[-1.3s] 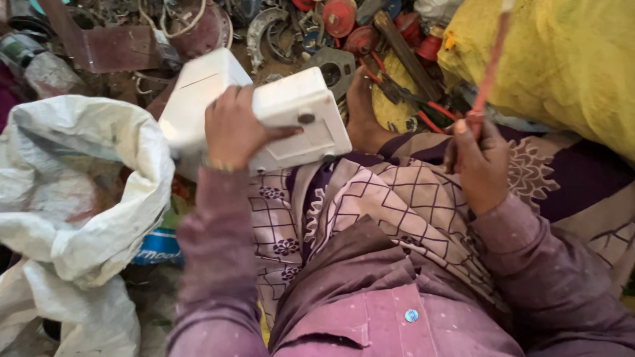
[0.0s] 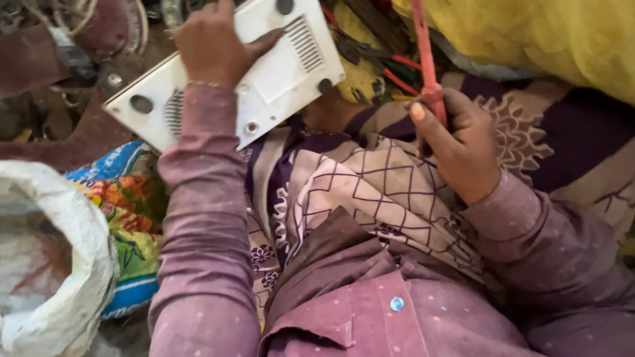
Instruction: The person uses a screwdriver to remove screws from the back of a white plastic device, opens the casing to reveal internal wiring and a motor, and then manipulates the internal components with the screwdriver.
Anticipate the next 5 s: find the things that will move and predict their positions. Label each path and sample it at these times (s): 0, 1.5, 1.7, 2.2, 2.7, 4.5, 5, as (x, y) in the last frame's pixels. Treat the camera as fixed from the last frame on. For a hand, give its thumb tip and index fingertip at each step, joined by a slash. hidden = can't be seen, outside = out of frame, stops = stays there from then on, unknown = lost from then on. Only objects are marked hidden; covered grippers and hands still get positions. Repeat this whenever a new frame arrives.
white plastic appliance casing with motor: (223, 69) (199, 123) stops
white vented base plate: (243, 81) (284, 185) (284, 185) (272, 198) (246, 185) outside outside
red screwdriver: (428, 64) (432, 87) (423, 83) (431, 64) (437, 52) hidden (424, 50)
left hand: (279, 36)/(229, 16) (176, 217)/(171, 214) (207, 234)/(171, 225) (216, 236)/(216, 207) (192, 249)/(174, 211) outside unknown
right hand: (418, 110)/(414, 110) (418, 108)/(419, 105) (415, 113)/(415, 113) (421, 106)/(424, 100) (422, 96)/(422, 97) (454, 85)/(457, 107) (413, 95)/(413, 95)

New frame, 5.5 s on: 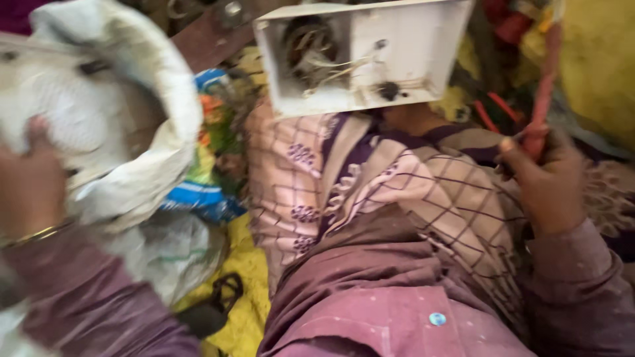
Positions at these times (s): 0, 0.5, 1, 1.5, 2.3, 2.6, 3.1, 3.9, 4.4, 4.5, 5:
white plastic appliance casing with motor: (359, 58) (359, 58) (359, 58) (359, 58) (351, 46) (356, 34) (350, 36) (353, 46) (360, 51) stops
white vented base plate: (87, 85) (94, 69) (74, 105) (128, 140) hidden hidden hidden hidden hidden hidden hidden
red screwdriver: (544, 99) outside (158, 58) (415, 45) hidden hidden (493, 86) (482, 92) (410, 115) (409, 117) (408, 111)
white woven sack: (114, 129) (146, 86) (109, 110) (144, 157) stops
right hand: (500, 143)/(511, 139) (212, 67)/(225, 53) (169, 136)/(182, 107) (417, 53)/(412, 62) (544, 92)/(552, 80) (561, 86)/(565, 79) (511, 106)/(525, 97) (497, 118)/(499, 91) (435, 136)/(427, 108) (435, 139)/(426, 113) (430, 132)/(419, 108)

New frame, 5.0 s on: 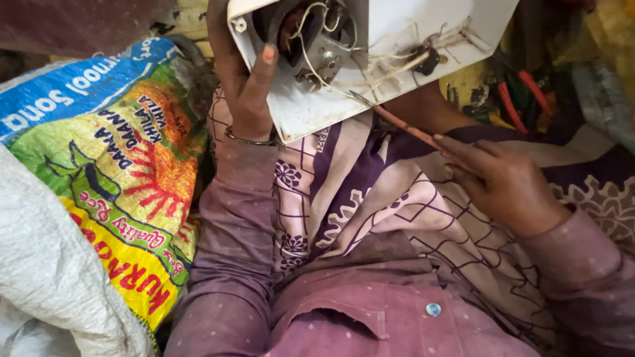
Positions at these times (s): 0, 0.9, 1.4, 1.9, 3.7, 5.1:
white plastic appliance casing with motor: (365, 48) (367, 49) (385, 48) (395, 51) hidden hidden
red screwdriver: (427, 137) (496, 101) (486, 106) (494, 107) (429, 5) hidden
left hand: (272, 51)/(229, 3) (274, 55)/(233, 2) (284, 55)/(252, 1) (285, 21)/outside unknown
right hand: (454, 167)/(444, 137) (508, 139)/(523, 107) (502, 145)/(519, 112) (507, 148)/(528, 113) (448, 21)/(456, 8) unknown

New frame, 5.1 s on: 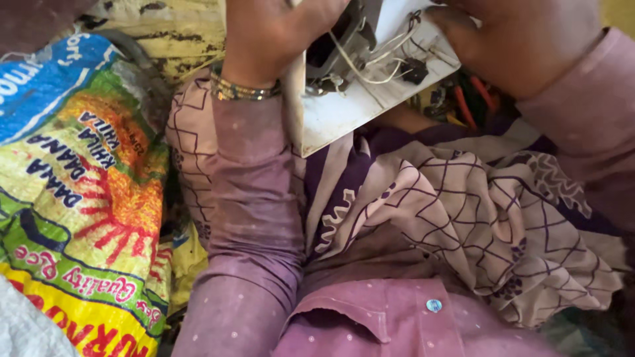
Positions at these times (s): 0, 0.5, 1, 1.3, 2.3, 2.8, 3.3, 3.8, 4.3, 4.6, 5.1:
white plastic appliance casing with motor: hidden (381, 50) (394, 53) (392, 54) (394, 54) (399, 59) (402, 56) (399, 60) (400, 56) (400, 55) (393, 57)
red screwdriver: hidden hidden hidden hidden (450, 29) (456, 27) (462, 24) (470, 20) (481, 17) (455, 19) (474, 24)

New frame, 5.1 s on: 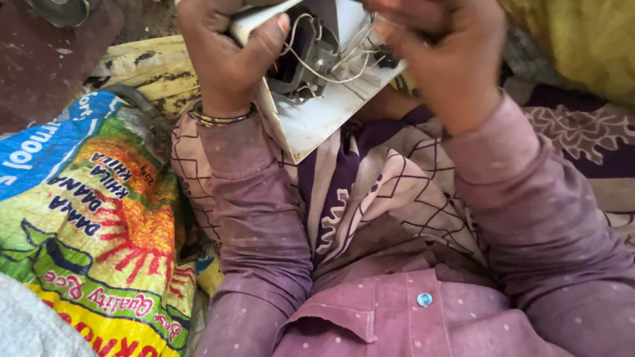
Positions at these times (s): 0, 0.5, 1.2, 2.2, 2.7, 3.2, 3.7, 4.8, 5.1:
white plastic appliance casing with motor: (329, 60) (331, 59) (325, 62) (331, 63) (327, 63) (331, 62) (330, 62) (324, 71) (285, 73)
red screwdriver: (397, 8) (409, 8) (363, 15) (399, 20) (389, 19) (414, 12) (376, 17) (395, 22) (402, 37)
left hand: (279, 21)/(266, 6) (279, 21)/(264, 7) (280, 15)/(257, 6) (283, 20)/(254, 4) (282, 23)/(271, 17) (279, 20)/(271, 27) (275, 20)/(269, 22) (278, 26)/(266, 19) (362, 53)/(370, 23)
right hand: (402, 12)/(395, 10) (396, 18)/(392, 6) (396, 36)/(391, 22) (392, 19)/(390, 16) (384, 29)/(386, 16) (425, 27)/(423, 32) (393, 34)/(401, 13) (400, 32)/(418, 19) (395, 43)/(411, 24)

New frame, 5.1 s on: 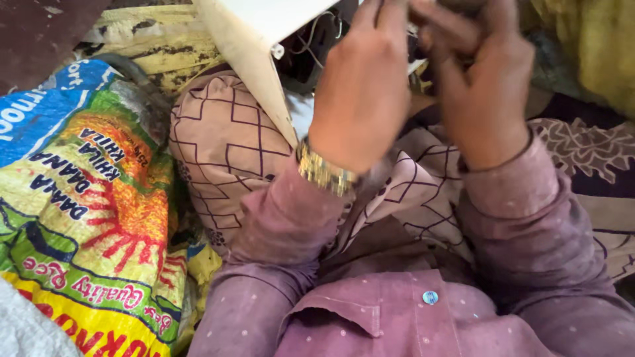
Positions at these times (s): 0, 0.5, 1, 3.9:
white plastic appliance casing with motor: (298, 45) (298, 45) (298, 45) (296, 83)
red screwdriver: (437, 18) (413, 50) (404, 42) (184, 54)
left hand: (394, 32)/outside (388, 43)/(407, 12) (374, 36)/(380, 10) (210, 38)/(197, 49)
right hand: (428, 24)/(449, 4) (402, 66)/(455, 3) (413, 75)/(423, 29) (364, 38)/(359, 28)

